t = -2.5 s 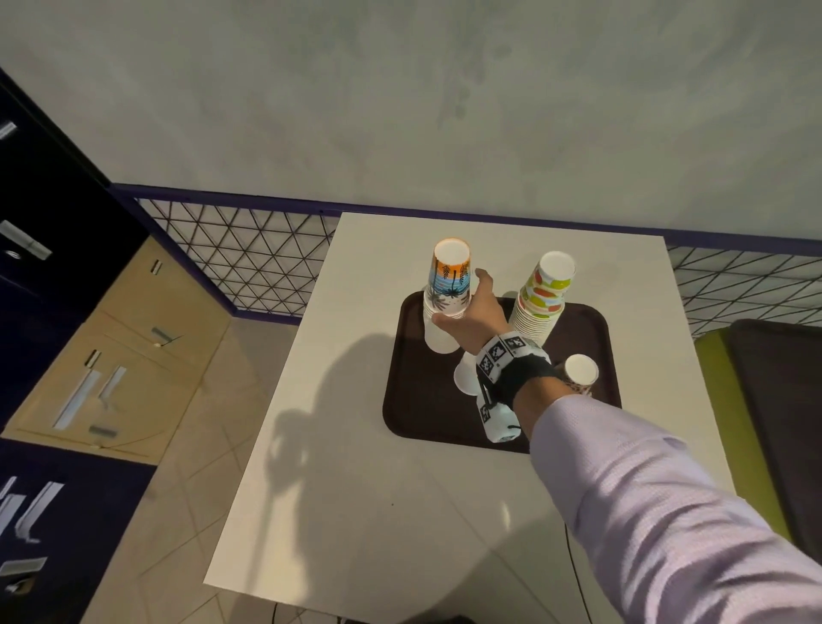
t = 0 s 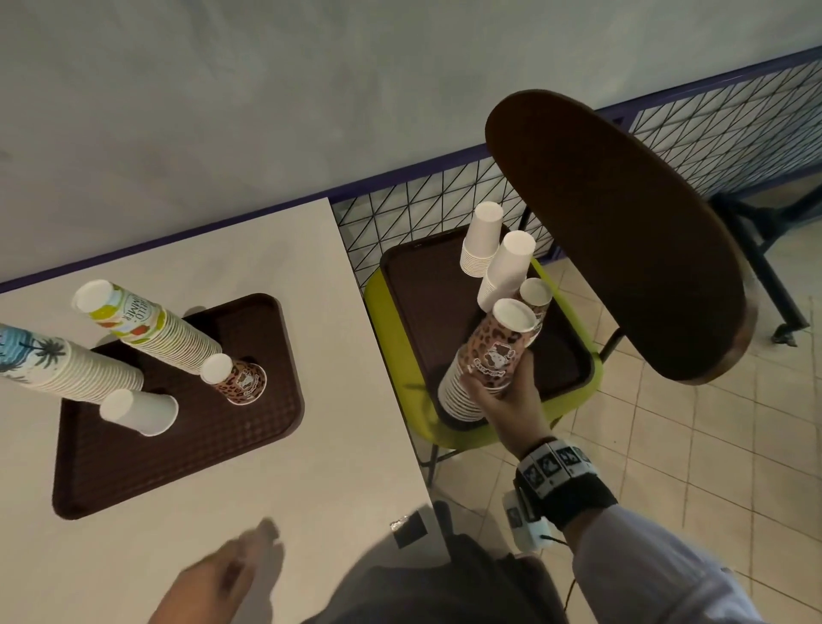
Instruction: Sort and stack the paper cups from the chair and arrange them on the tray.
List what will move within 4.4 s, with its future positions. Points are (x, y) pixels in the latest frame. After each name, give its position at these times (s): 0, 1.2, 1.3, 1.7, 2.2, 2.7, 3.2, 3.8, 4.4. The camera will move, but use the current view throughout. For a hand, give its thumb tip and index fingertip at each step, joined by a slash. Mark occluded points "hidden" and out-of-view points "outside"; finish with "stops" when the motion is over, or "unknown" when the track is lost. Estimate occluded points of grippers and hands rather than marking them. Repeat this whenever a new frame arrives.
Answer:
tall leopard-print cup stack: hidden (365, 363) (355, 362) (339, 368) (335, 375) (280, 408) (124, 466) (19, 498) (25, 487)
short leopard-print cup stack: (532, 304) (532, 304) (532, 304) (526, 310) (523, 313) (487, 353) (224, 391) (194, 371) (215, 377)

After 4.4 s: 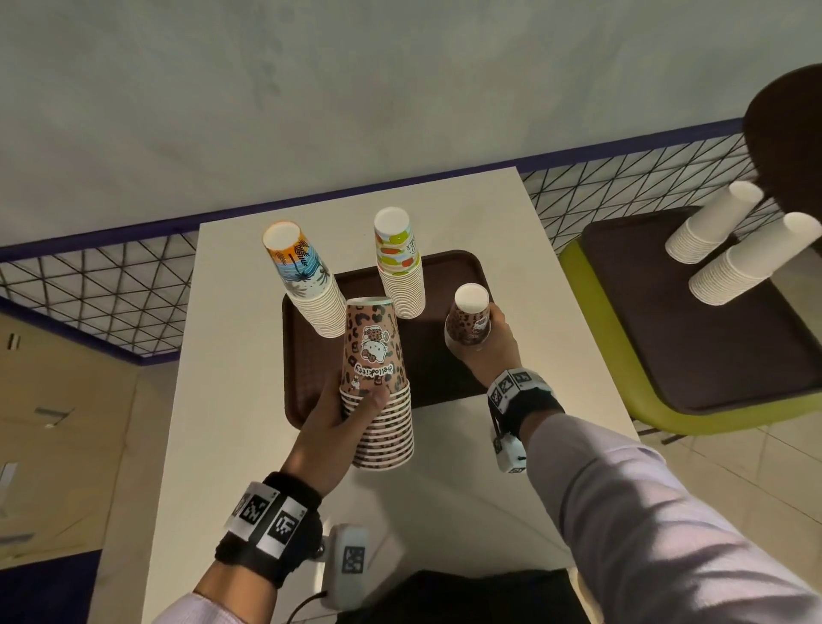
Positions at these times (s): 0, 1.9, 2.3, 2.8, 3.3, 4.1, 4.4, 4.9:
tall leopard-print cup stack: (376, 382) hidden hidden hidden (469, 297) stops

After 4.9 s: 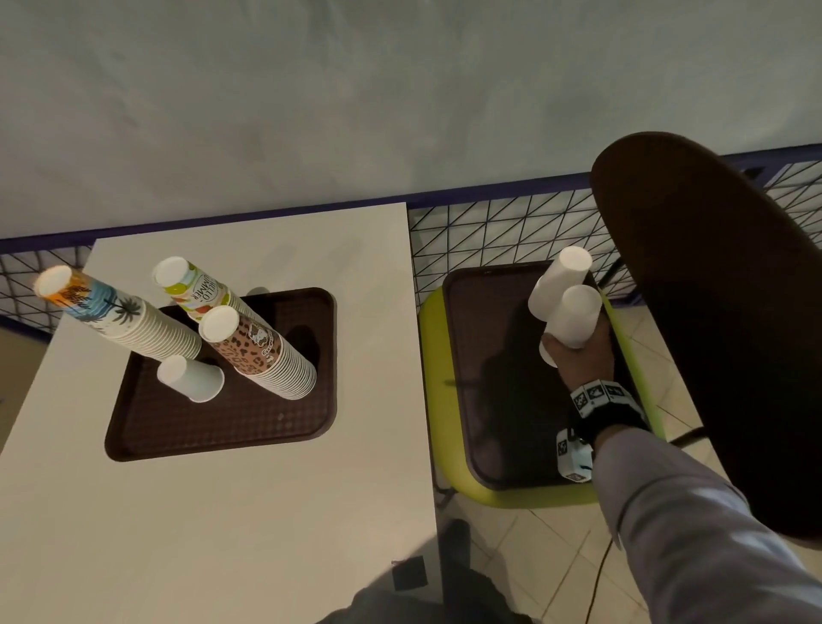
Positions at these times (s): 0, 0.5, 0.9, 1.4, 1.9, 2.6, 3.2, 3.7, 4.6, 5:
tall white cup stack: hidden hidden (428, 354) (373, 360) (358, 353) (335, 360) (281, 403) (98, 451) outside outside
short white cup stack: (557, 279) (557, 279) (557, 279) (557, 279) (557, 279) (542, 277) (492, 372) (285, 449) (145, 359) (173, 373)

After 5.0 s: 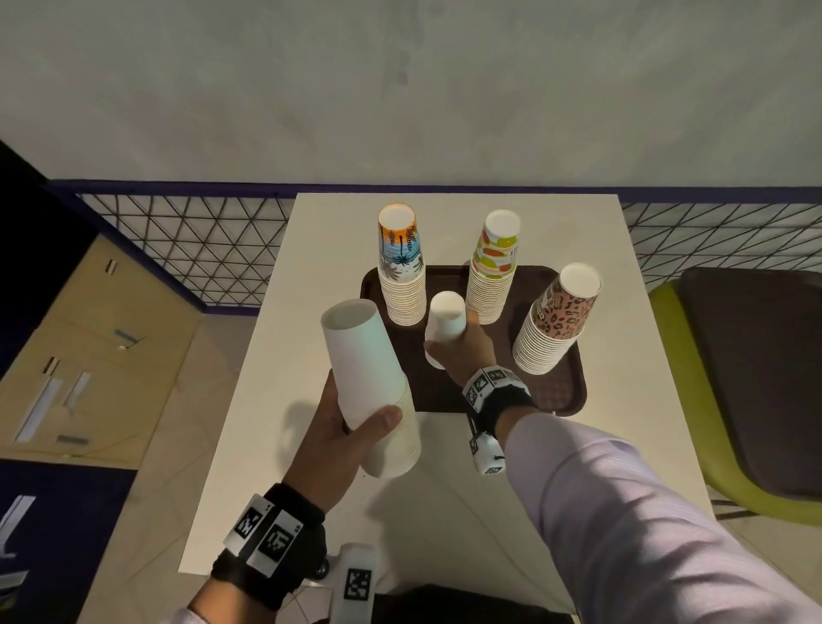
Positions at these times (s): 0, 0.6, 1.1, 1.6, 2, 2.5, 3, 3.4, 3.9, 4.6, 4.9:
palm-print cup stack: (402, 265) (402, 265) (402, 265) (402, 265) (402, 265) (402, 265) (402, 265) (405, 268) (405, 274) (385, 293) (382, 297)
tall white cup stack: (371, 387) (382, 378) (404, 363) (415, 362) (466, 295) (454, 286) (445, 312) (443, 311) (443, 312) (444, 312) (444, 303)
left hand: (397, 416)/(375, 363) (404, 407)/(383, 355) (420, 381)/(394, 331) (388, 345)/(407, 333) (359, 344)/(378, 328) (369, 312)/(346, 262) (396, 264)/(378, 196) (419, 253)/(412, 188) (406, 249)/(414, 204) (382, 271)/(393, 227) (379, 278)/(388, 227)
right hand: (427, 345)/(455, 314) (439, 369)/(475, 328) (437, 368)/(423, 335) (401, 388)/(419, 340) (442, 319)/(467, 279) (433, 299)/(468, 258) (420, 325)/(452, 283) (432, 307)/(453, 244) (433, 313)/(450, 251) (432, 321)/(454, 276) (427, 312)/(452, 267)

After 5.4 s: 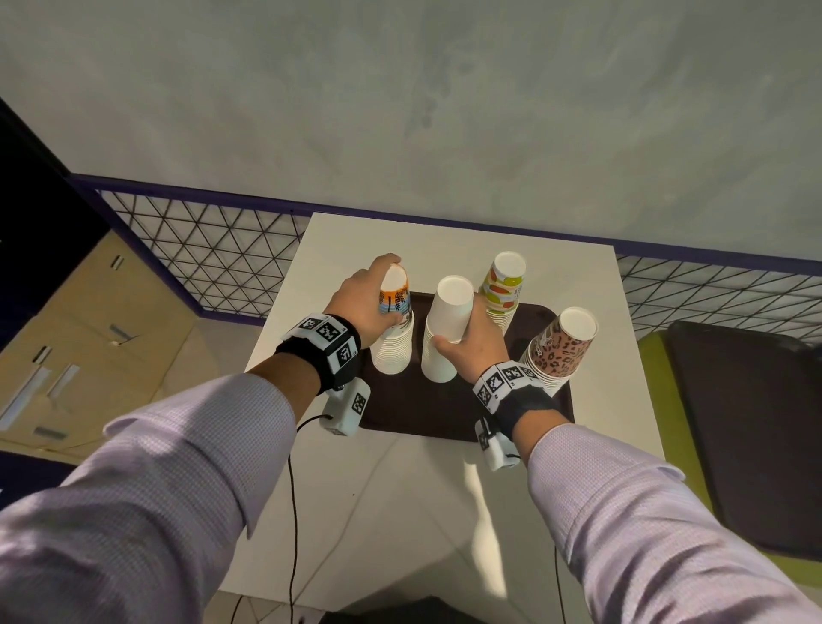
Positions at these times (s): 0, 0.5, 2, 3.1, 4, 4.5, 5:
palm-print cup stack: (393, 320) (393, 320) (406, 304) stops
green and orange patterned cup stack: (501, 293) (501, 293) (517, 308) (521, 314) (526, 334) (525, 339) (529, 340)
tall white cup stack: (447, 328) (447, 325) hidden (684, 296) stops
left hand: (398, 320)/(395, 260) (394, 320)/(399, 261) (532, 281)/(529, 221) (528, 295)/(531, 257) (529, 329)/(523, 277) (523, 336)/(523, 280) (529, 337)/(525, 274)
right hand: (430, 337)/(459, 296) (431, 335)/(458, 297) (599, 314)/(602, 285) (554, 353)/(574, 314) (556, 346)/(582, 310) stops

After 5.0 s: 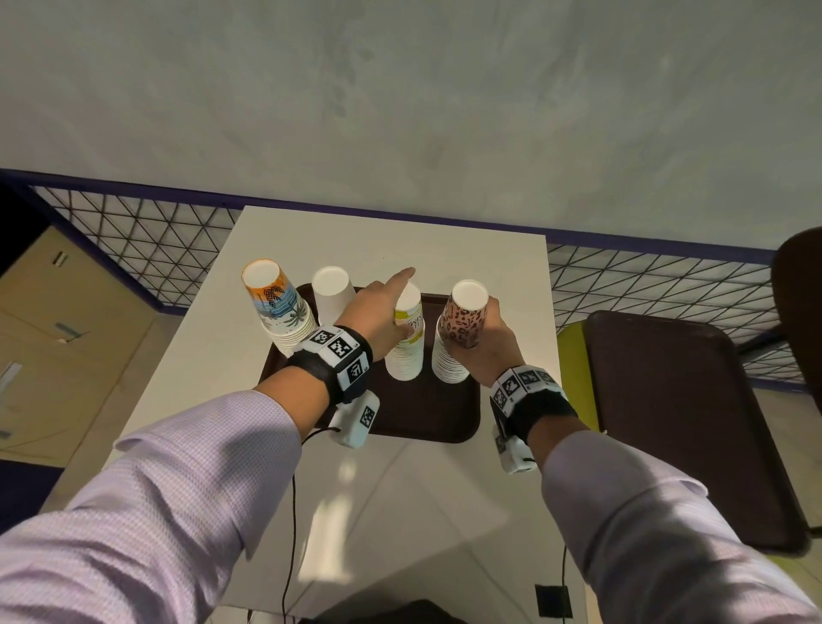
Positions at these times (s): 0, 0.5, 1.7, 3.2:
palm-print cup stack: (281, 309) (281, 309) (281, 309) (276, 325)
green and orange patterned cup stack: (406, 333) (399, 332) (394, 335) (384, 348)
tall leopard-print cup stack: (460, 331) (468, 312) stops
tall white cup stack: (334, 296) (334, 296) (292, 330) (253, 340)
left hand: (411, 329)/(408, 266) (357, 292)/(334, 234) (346, 270)/(331, 222) (285, 310)/(286, 248)
right hand: (444, 343)/(473, 304) (396, 301)/(403, 246) (384, 314)/(388, 272) (342, 311)/(317, 269)

